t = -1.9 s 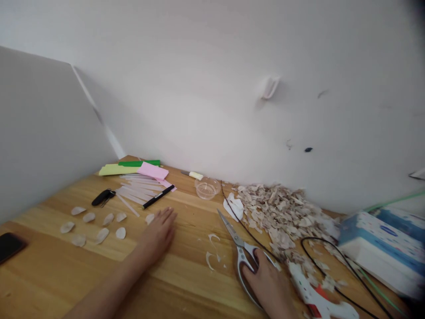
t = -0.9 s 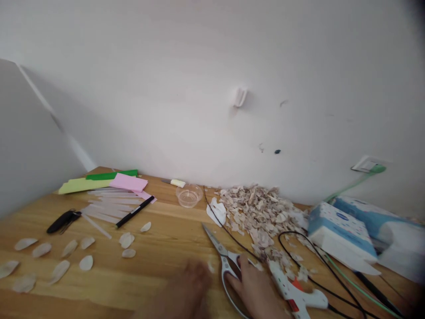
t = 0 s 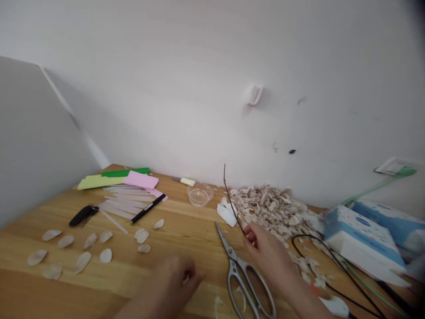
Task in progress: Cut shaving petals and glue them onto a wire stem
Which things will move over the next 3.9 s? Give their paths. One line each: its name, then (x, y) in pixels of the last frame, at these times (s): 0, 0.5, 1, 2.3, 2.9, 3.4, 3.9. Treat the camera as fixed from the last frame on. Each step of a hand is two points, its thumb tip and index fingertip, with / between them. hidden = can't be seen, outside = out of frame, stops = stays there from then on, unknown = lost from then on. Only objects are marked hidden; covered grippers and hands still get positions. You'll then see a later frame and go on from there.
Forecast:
brown wire stem: (246, 236) (162, 272) (181, 272) (183, 277) stops
white hot glue gun: (329, 304) (329, 304) (309, 298) (270, 222) (264, 234) (263, 234) (258, 240)
pale shaving petal: (159, 223) (159, 223) (159, 223) (159, 223) (168, 222) (221, 244) (232, 260)
left hand: (200, 271)/(192, 289) (186, 231)/(185, 244) (195, 245)/(199, 252) (163, 216)/(168, 209) (168, 220)/(170, 220) (221, 243)/(216, 244) (232, 268)/(229, 261)
right hand: (247, 239)/(244, 239) outside/(196, 314) (341, 309)/(304, 277) (263, 231)/(263, 224) (256, 246)/(253, 250) (242, 250)/(245, 244) (239, 256)/(243, 248)

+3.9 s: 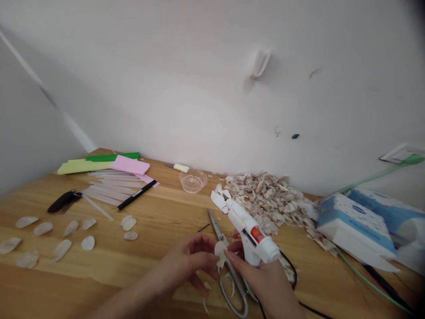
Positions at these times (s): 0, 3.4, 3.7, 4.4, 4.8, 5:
white hot glue gun: (251, 234) hidden hidden (275, 247) (273, 259) (274, 261)
pale shaving petal: (220, 252) (193, 222) (193, 223) (202, 229) (211, 238) (211, 239)
left hand: (220, 259)/(218, 251) (188, 223)/(192, 226) (189, 224)/(192, 229) (197, 230)/(199, 237) (207, 236)/(207, 246) (208, 236)/(208, 244)

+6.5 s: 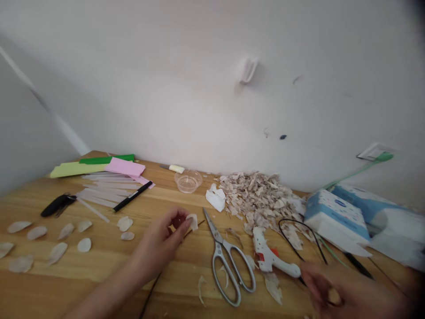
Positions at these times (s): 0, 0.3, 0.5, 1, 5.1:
pale shaving petal: (193, 222) (197, 227) (196, 226) (191, 222) (194, 191)
left hand: (192, 219)/(190, 225) (197, 223)/(194, 229) (197, 224)/(194, 228) (192, 218)/(189, 224) (191, 202)/(193, 190)

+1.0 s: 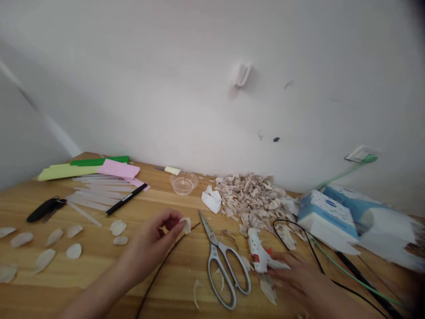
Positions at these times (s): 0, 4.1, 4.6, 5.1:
pale shaving petal: (186, 224) (189, 194) (190, 194) (174, 181)
left hand: (187, 221)/(184, 227) (186, 204)/(188, 192) (188, 204)/(189, 192) (171, 190)/(168, 182)

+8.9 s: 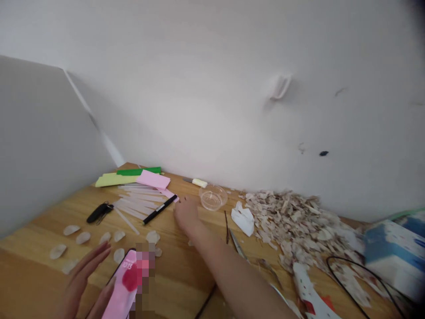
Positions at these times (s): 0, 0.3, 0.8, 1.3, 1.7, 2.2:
smartphone: hidden hidden (121, 299) (109, 318) stops
pink paper strip: (168, 193) (166, 193) (183, 186) (217, 220) (228, 236) (228, 241)
right hand: (174, 209)/(175, 208) (170, 205)/(172, 203) (202, 177)/(203, 177) (263, 227)/(265, 227) (281, 253)/(282, 251) (281, 258)/(282, 258)

